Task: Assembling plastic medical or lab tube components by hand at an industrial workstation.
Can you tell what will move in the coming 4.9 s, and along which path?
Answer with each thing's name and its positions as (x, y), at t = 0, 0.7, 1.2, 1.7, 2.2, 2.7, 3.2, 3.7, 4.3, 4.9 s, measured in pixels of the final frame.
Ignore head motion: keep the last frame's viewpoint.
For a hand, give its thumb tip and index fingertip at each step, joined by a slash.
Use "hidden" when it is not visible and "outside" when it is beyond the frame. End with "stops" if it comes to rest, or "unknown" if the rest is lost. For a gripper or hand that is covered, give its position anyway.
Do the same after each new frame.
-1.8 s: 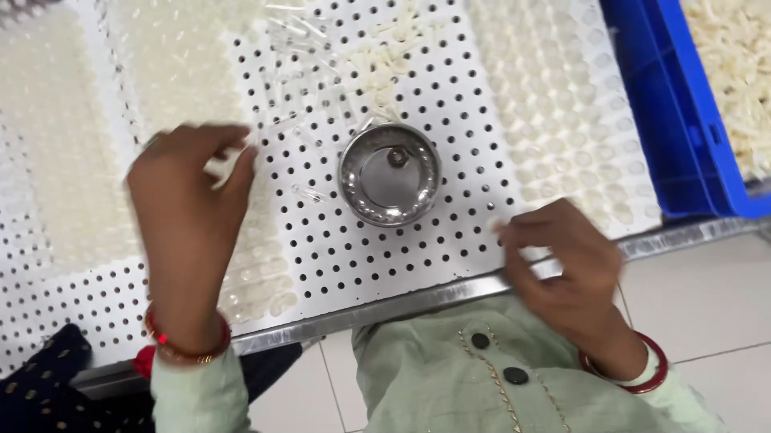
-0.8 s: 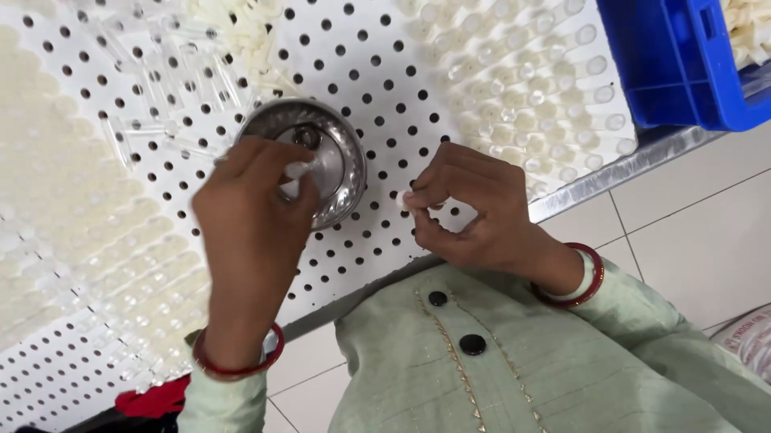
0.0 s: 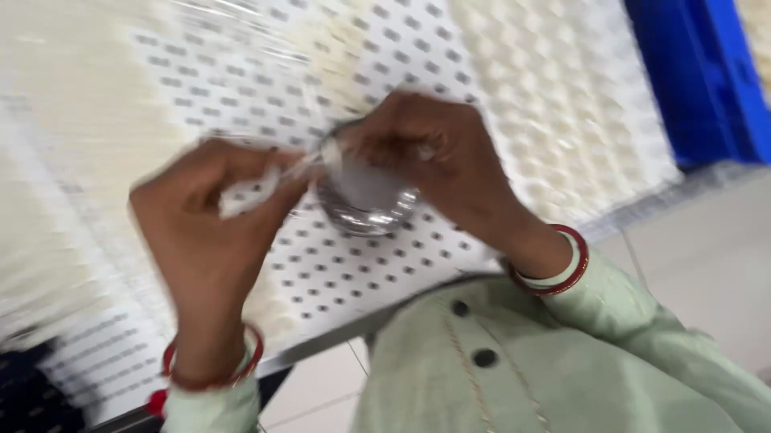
clear plastic tube: hidden hidden (216, 126) (396, 149) (384, 181) (311, 121) hidden hidden hidden hidden
white plastic spike cap: hidden hidden hidden hidden (437, 177) (349, 110) hidden hidden hidden hidden
clear plastic tube: hidden hidden hidden hidden hidden hidden hidden outside (328, 130) (359, 160)
left hand: (299, 159)/(276, 149) (182, 76)/(164, 54) (229, 135)/(216, 119) (390, 157)/(400, 133) (369, 176)/(369, 163) (319, 116)/(299, 100) outside outside (339, 140)/(333, 117) (359, 163)/(358, 137)
right hand: (379, 146)/(376, 125) (403, 27)/outside (424, 39)/(408, 10) unknown

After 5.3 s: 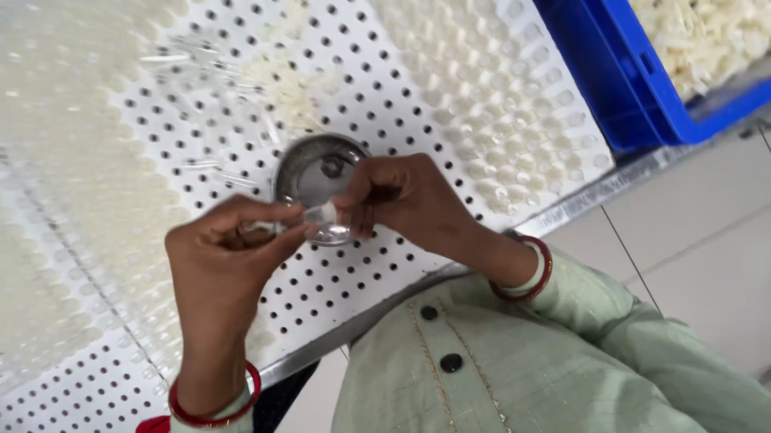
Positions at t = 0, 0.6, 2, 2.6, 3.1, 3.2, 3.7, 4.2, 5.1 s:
clear plastic tube: hidden hidden (333, 194) (318, 230) (145, 38) hidden hidden hidden hidden
white plastic spike cap: hidden hidden (407, 205) (347, 220) hidden hidden hidden hidden hidden
clear plastic tube: hidden hidden hidden hidden hidden hidden (194, 76) (190, 86) (298, 198)
left hand: (307, 229)/(293, 210) (187, 81)/(170, 67) (334, 204)/(332, 185) (329, 236)/(321, 218) (155, 49)/(144, 35) (171, 67)/(159, 55) (191, 75)/(186, 69) (193, 88)/(181, 74) (309, 198)/(302, 179)
right hand: (354, 212)/(348, 207) (363, 133)/(344, 103) (408, 214)/(419, 210) (363, 224)/(364, 222) (399, 184)/(381, 172) (402, 181)/(384, 169) (380, 175)/(351, 141) (315, 103)/(303, 87) (368, 197)/(386, 188)

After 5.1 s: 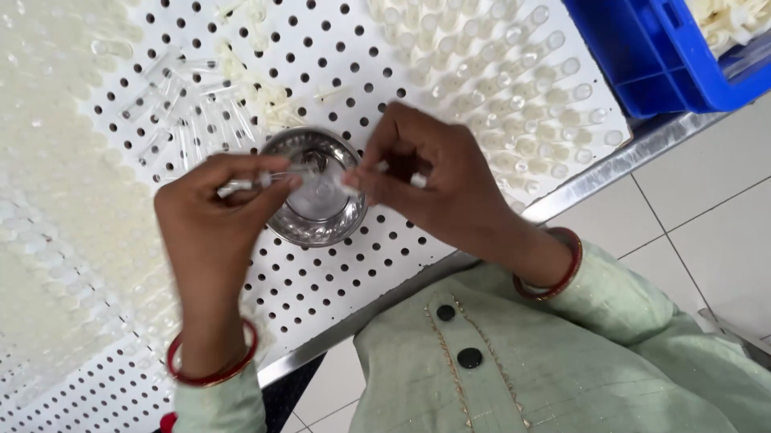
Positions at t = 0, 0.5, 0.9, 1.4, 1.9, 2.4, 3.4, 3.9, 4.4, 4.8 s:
clear plastic tube: (275, 178) (285, 207) (192, 166) hidden hidden hidden hidden hidden hidden hidden
white plastic spike cap: (348, 182) (322, 188) hidden hidden hidden hidden hidden hidden hidden hidden
clear plastic tube: hidden hidden hidden hidden (151, 68) (302, 177) outside hidden hidden hidden
white plastic spike cap: hidden hidden hidden hidden hidden hidden hidden hidden (313, 101) (351, 149)
left hand: (287, 177)/(276, 156) (291, 218)/(268, 196) (205, 139)/(184, 124) (123, 20)/outside (168, 96)/(144, 65) (304, 189)/(299, 165) outside (141, 11)/outside (172, 84)/(156, 57) (197, 84)/(184, 53)
right hand: (354, 175)/(375, 163) (345, 178)/(333, 179) (303, 175)/(290, 163) (336, 115)/(313, 86) (346, 119)/(345, 88) (366, 176)/(358, 154) (318, 103)/(300, 85) (306, 106)/(307, 94) (336, 116)/(341, 111) (416, 211)/(415, 206)

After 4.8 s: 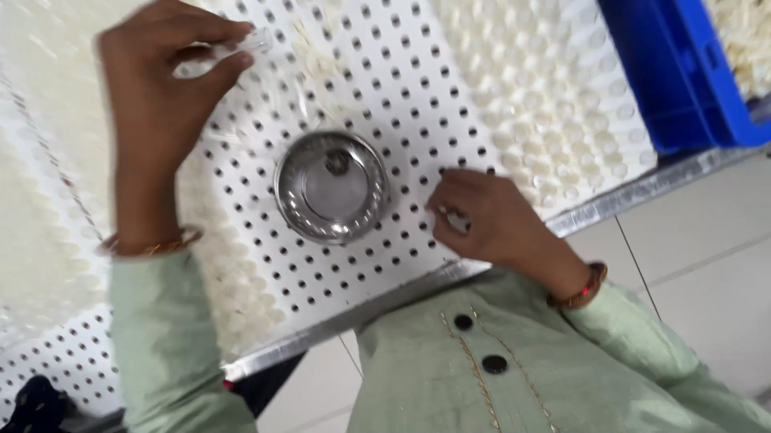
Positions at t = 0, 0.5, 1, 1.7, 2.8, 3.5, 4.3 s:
clear plastic tube: (241, 46) (321, 177) (328, 201) hidden hidden hidden hidden
white plastic spike cap: (391, 151) (419, 205) (363, 196) hidden hidden hidden hidden
clear plastic tube: hidden hidden hidden hidden (189, 68) (324, 172) (321, 155)
white plastic spike cap: hidden hidden hidden hidden hidden (407, 164) (354, 153)
left hand: (254, 69)/(250, 39) (311, 190)/(319, 173) (334, 216)/(327, 193) outside (216, 74)/(202, 54) (320, 183)/(323, 157) (327, 159)/(316, 138)
right hand: (440, 219)/(441, 214) (419, 213)/(431, 211) (382, 198)/(379, 196) (364, 124)/(361, 112) (410, 172)/(423, 165) (414, 173)/(428, 167) (371, 154)/(375, 153)

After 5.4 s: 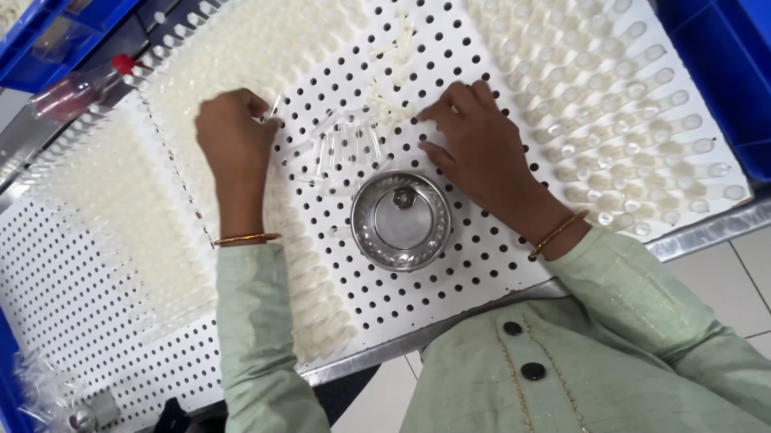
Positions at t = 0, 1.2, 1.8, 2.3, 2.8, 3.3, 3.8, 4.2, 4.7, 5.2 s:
clear plastic tube: (272, 109) (378, 217) outside hidden hidden hidden hidden hidden hidden hidden
clear plastic tube: hidden hidden hidden hidden hidden (309, 73) (384, 173) (373, 183) (389, 180) outside
white plastic spike cap: hidden hidden hidden (433, 147) (445, 154) (443, 158) (440, 163) (438, 168) (414, 174) hidden
left hand: (272, 122)/(260, 109) (386, 224)/(381, 205) outside unknown
right hand: (424, 142)/(429, 131) (428, 213)/(434, 213) (413, 117)/(407, 101) (437, 154)/(443, 144) (451, 160)/(452, 149) (460, 160)/(465, 152) (473, 147)/(484, 144) (448, 173)/(453, 168) (428, 172)/(431, 171) (385, 57)/outside

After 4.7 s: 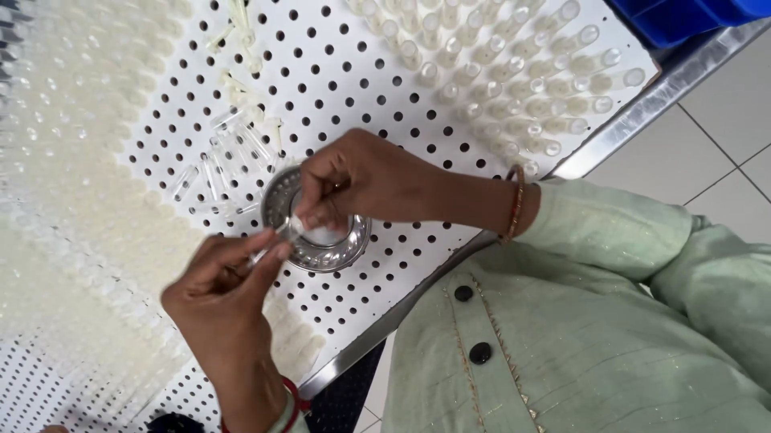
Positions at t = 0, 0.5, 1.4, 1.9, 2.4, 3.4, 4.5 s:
clear plastic tube: (272, 241) outside hidden hidden hidden hidden hidden
clear plastic tube: hidden hidden hidden (178, 166) (268, 226) (268, 226) hidden
white plastic spike cap: hidden hidden hidden hidden (287, 163) (296, 214) hidden
handful of white plastic spike caps: hidden hidden (253, 67) (289, 101) (339, 146) hidden (331, 148)
left hand: (280, 248)/(261, 231) outside (180, 155)/(173, 135) (201, 172)/(186, 154) (275, 242)/(265, 220) (270, 234)/(257, 223) unknown
right hand: (306, 220)/(310, 215) (220, 99)/(181, 15) (218, 20)/(212, 14) (264, 75)/(241, 59) (306, 170)/(289, 154) (313, 215)/(310, 212) (323, 161)/(299, 142)

